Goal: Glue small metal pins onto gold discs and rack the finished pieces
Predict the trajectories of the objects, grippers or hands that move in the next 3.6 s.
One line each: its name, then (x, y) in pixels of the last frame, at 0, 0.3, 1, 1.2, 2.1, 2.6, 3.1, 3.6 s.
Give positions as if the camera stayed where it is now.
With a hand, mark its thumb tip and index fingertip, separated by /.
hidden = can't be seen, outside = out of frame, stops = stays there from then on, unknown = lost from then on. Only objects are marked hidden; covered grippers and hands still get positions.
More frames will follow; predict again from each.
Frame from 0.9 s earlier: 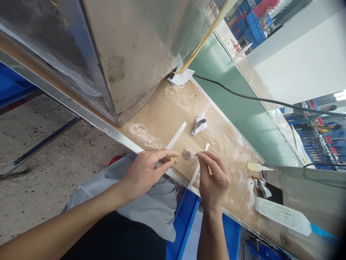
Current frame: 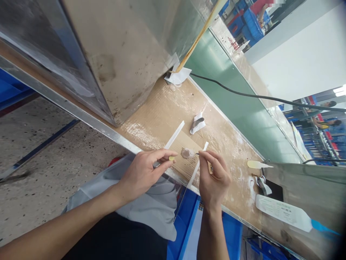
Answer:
small gold disc: (172, 158) (172, 159) (183, 171) (183, 171) (183, 173) (185, 174) (182, 175) (192, 184)
small blue and gold metal pin: (197, 154) (203, 155) (189, 174) (188, 174) (186, 176) (184, 178) (183, 182) (191, 192)
left hand: (172, 161)/(178, 156) (174, 162)/(179, 157) (184, 175)/(189, 168) (183, 175)/(189, 169) (183, 177)/(188, 170) (178, 176)/(187, 174) (179, 175)/(186, 173) (185, 185)/(195, 185)
right hand: (203, 156)/(199, 153) (209, 159)/(206, 156) (194, 178)/(192, 176) (193, 178)/(192, 176) (192, 183)/(190, 181) (186, 188)/(184, 185) (186, 192)/(190, 186) (194, 186)/(196, 184)

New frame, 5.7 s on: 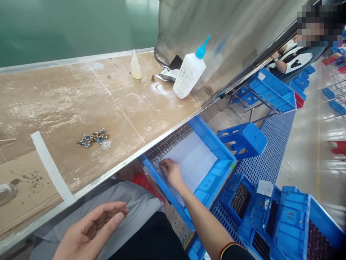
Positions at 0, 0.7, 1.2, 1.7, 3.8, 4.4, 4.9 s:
small blue and gold metal pin: hidden hidden hidden hidden (25, 190) outside outside
left hand: (123, 213)/(123, 207) (116, 216)/(119, 211) (107, 219)/(114, 214) (83, 240)/(95, 231) unknown
right hand: (162, 167)/(159, 165) (162, 166)/(158, 165) (165, 162)/(164, 165) (77, 148)/(69, 152) (16, 191)/(31, 178) outside outside

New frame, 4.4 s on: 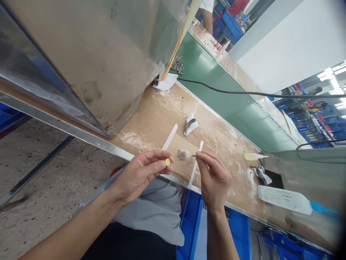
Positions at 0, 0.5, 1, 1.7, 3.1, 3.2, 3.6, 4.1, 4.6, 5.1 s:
small gold disc: (168, 162) (169, 164) (169, 164) (170, 164) (184, 173) (184, 173) (185, 174) (186, 177) (183, 180) (192, 187)
small blue and gold metal pin: (194, 155) (189, 154) (190, 154) (193, 152) (188, 173) (188, 173) (187, 178) (187, 183) (185, 187) (193, 194)
left hand: (169, 162)/(171, 157) (171, 164)/(173, 161) (171, 166)/(172, 161) (172, 164)/(174, 160) (187, 171)/(185, 167) (187, 171)/(185, 167) (188, 178)/(186, 171) (186, 179)/(190, 175) (180, 181)/(184, 169) (187, 187)/(192, 175)
right hand: (200, 158)/(196, 156) (196, 156)/(190, 154) (197, 156)/(191, 153) (200, 153)/(194, 151) (194, 176)/(192, 174) (194, 177)/(192, 174) (194, 185)/(191, 181) (193, 198)/(185, 193) (196, 186)/(196, 181) (197, 188)/(197, 190)

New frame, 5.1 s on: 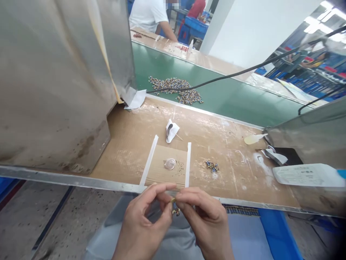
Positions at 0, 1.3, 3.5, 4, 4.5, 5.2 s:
small gold disc: (174, 201) (231, 222) hidden hidden hidden hidden
small blue and gold metal pin: (176, 209) (238, 226) hidden hidden hidden hidden
large pile of metal pins: (176, 89) (176, 89) (176, 89) (199, 107) (200, 116) (211, 126)
left hand: (171, 202)/(175, 187) (227, 225)/(232, 223) (218, 95)/(215, 91) (206, 85)/(203, 83) (213, 97)/(211, 97) (204, 97)/(201, 98)
right hand: (178, 201)/(175, 204) (233, 226)/(238, 221) (254, 119)/(246, 114) (220, 92)/(220, 92) (214, 101)/(211, 101) (221, 103)/(222, 105)

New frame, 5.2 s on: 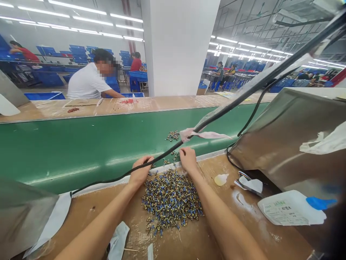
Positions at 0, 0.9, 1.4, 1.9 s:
small clump of metal pins: (174, 136) (179, 136) (169, 151) hidden
left hand: (155, 158)/(154, 158) (146, 157)/(150, 160) (156, 164)/(156, 166) (161, 170)/(160, 168)
right hand: (178, 148)/(180, 148) (180, 133)/(182, 131) (167, 145)/(169, 144) (161, 167)/(164, 167)

